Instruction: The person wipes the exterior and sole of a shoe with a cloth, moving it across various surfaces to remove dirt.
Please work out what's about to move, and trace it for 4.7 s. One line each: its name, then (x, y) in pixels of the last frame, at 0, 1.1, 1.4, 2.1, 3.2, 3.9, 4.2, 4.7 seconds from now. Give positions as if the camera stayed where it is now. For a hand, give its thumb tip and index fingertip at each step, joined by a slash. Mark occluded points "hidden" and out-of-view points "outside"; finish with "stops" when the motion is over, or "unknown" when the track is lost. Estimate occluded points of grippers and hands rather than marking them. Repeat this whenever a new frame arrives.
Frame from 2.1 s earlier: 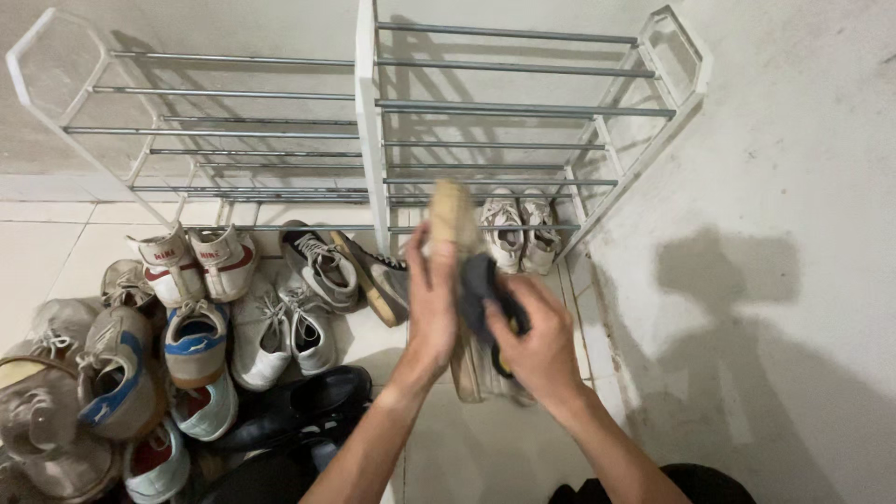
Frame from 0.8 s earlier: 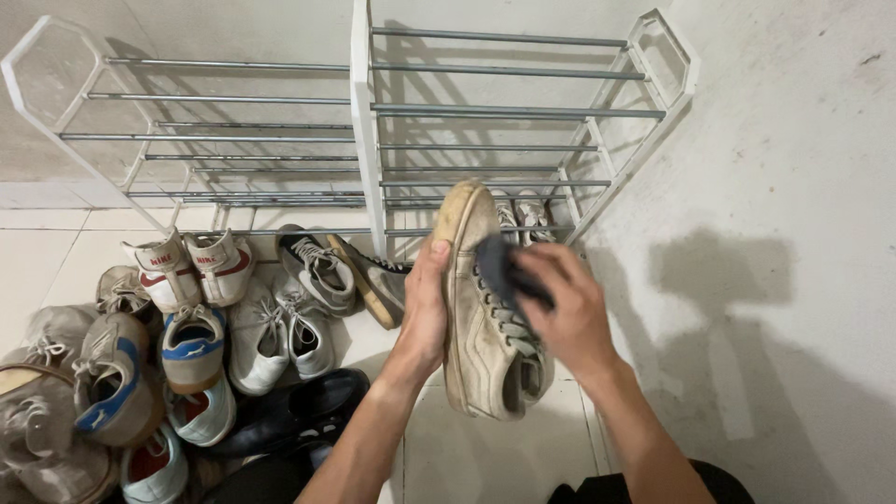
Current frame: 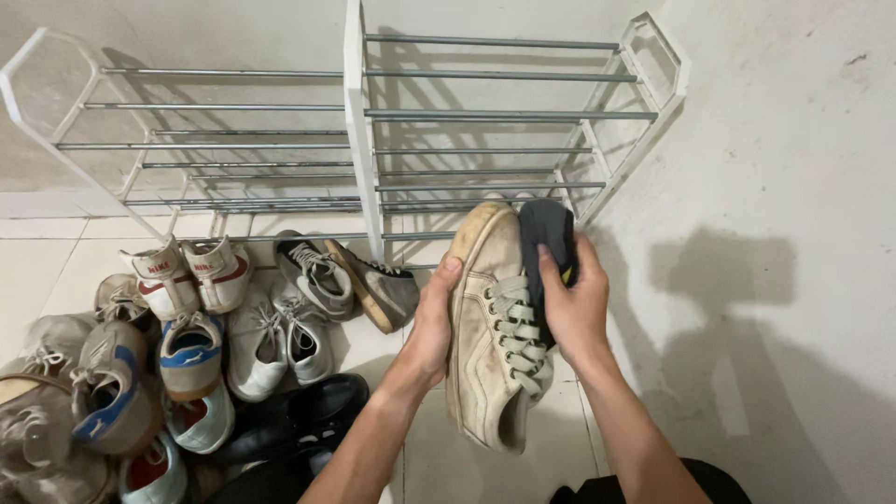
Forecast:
beige lace-up sneaker: (494, 325) (484, 336) (464, 305) (489, 324) (488, 310) (421, 265) (435, 266) (427, 253)
dark grey cloth with yellow patch: (547, 252) (550, 272) (523, 291) (545, 264) (546, 269) (494, 273) (487, 281) (518, 254)
left hand: (450, 257)/(486, 249) (491, 281)/(486, 248) (409, 247)/(458, 239) (457, 258)/(483, 235) (480, 267)/(456, 233) (369, 237)/(346, 254) (439, 252)/(384, 259) (355, 252)/(367, 261)
right hand: (543, 252)/(552, 233) (553, 255)/(543, 244) (516, 276)/(508, 264) (536, 255)/(537, 239) (552, 253)/(560, 238) (501, 300)/(499, 259) (491, 297)/(492, 254) (522, 295)/(510, 247)

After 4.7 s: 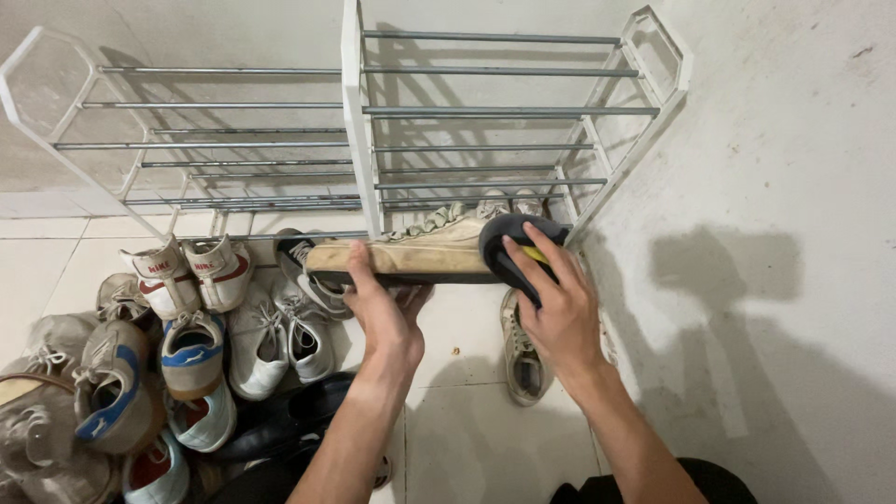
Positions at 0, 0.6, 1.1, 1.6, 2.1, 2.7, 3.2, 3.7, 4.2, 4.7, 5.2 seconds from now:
beige lace-up sneaker: (427, 252) (438, 251) (472, 252) (443, 249) (453, 254) (453, 260) (457, 256) (500, 282) (510, 300) (482, 329) (454, 313)
dark grey cloth with yellow patch: (518, 252) (519, 245) (582, 256) (470, 284) (488, 274) (514, 252) (553, 237) (600, 277) (559, 272) (502, 277) (480, 277)
left hand: (355, 252)/(367, 260) (373, 252)/(382, 250) (424, 269)/(430, 245) (414, 270)/(429, 261) (415, 275)/(429, 257) (397, 272)/(417, 249) (386, 267)/(415, 246) (459, 314)/(430, 249) (516, 326)/(505, 292) (483, 282)/(488, 273) (432, 249)/(463, 259)
right hand: (523, 294)/(510, 245) (514, 287)/(503, 241) (568, 237)/(606, 213) (469, 324)/(457, 282) (488, 308)/(476, 268) (503, 296)/(492, 252) (544, 262)/(550, 226) (593, 254)/(590, 240) (543, 273)/(563, 240) (493, 296)/(511, 250) (487, 315)/(476, 266)

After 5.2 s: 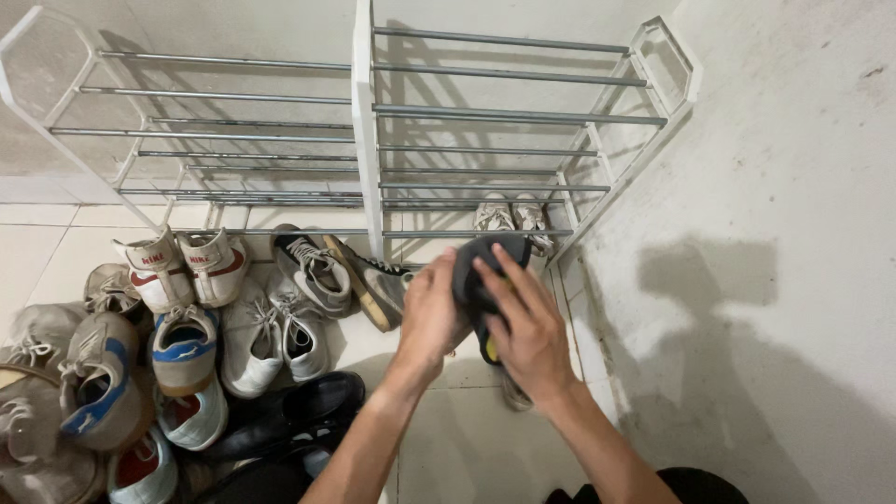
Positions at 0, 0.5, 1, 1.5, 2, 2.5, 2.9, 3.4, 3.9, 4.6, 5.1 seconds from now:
beige lace-up sneaker: (459, 315) (464, 323) (477, 297) (467, 300) (441, 275) (462, 282) (475, 279) (484, 295) (489, 281) (491, 276) (520, 280)
dark grey cloth with yellow patch: (487, 280) (496, 284) (512, 305) (504, 312) (475, 299) (498, 300) (476, 301) (524, 271) (555, 269) (526, 288) (578, 274)
left hand: (440, 249)/(470, 261) (452, 254)/(490, 267) (471, 260)/(482, 271) (470, 257)/(485, 262) (448, 281)/(464, 263) (432, 247)/(444, 282) (446, 270)/(436, 300) (445, 277)/(446, 298) (443, 280)/(437, 301) (446, 283)/(447, 303) (510, 332)/(485, 343)
right hand: (492, 318)/(484, 269) (483, 321)/(486, 269) (528, 270)/(521, 253) (516, 278)/(523, 248) (478, 324)/(473, 278) (507, 285)/(514, 258) (488, 335)/(472, 297) (520, 294)/(521, 256) (566, 258)/(579, 225) (535, 267)/(545, 242) (540, 270)/(557, 255)

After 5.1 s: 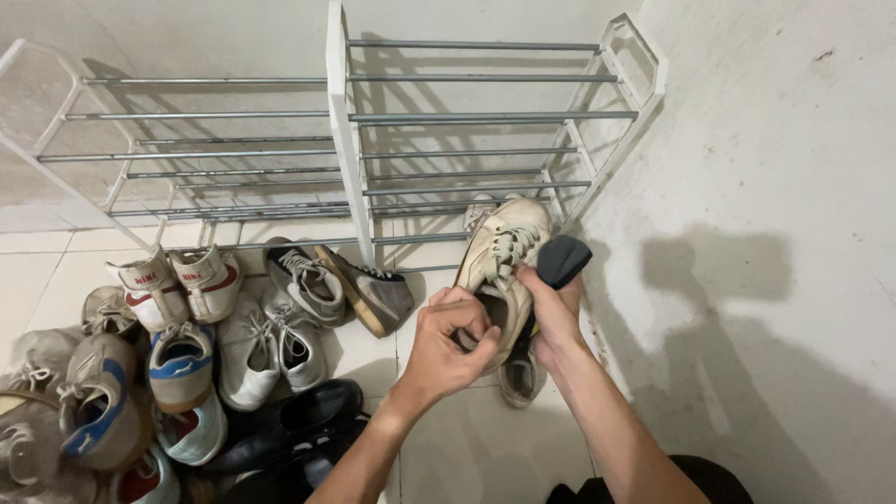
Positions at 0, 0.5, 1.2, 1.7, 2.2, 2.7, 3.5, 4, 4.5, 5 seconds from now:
beige lace-up sneaker: (500, 277) (459, 305) (449, 300) (481, 327) (473, 322) (433, 285) (483, 326) (473, 332) (462, 304) (436, 294)
dark grey cloth with yellow patch: (557, 269) (515, 270) (499, 292) (538, 245) (536, 269) (497, 308) (550, 275) (506, 265) (523, 290) (496, 310)
left hand: (490, 329)/(467, 340) (417, 247)/(439, 251) (401, 245)/(411, 245) (485, 277)/(465, 269) (497, 297)/(470, 281) (382, 243)/(406, 237) (474, 276)/(469, 278) (491, 292)/(468, 279) (440, 258)/(429, 245) (376, 244)/(377, 241)
right hand: (520, 267)/(537, 252) (475, 301)/(484, 266) (496, 283)/(492, 264) (537, 261)/(542, 230) (539, 256)/(537, 235) (490, 288)/(476, 287) (554, 249)/(546, 236) (508, 271)/(505, 229) (522, 263)/(507, 263) (491, 283)/(479, 288)

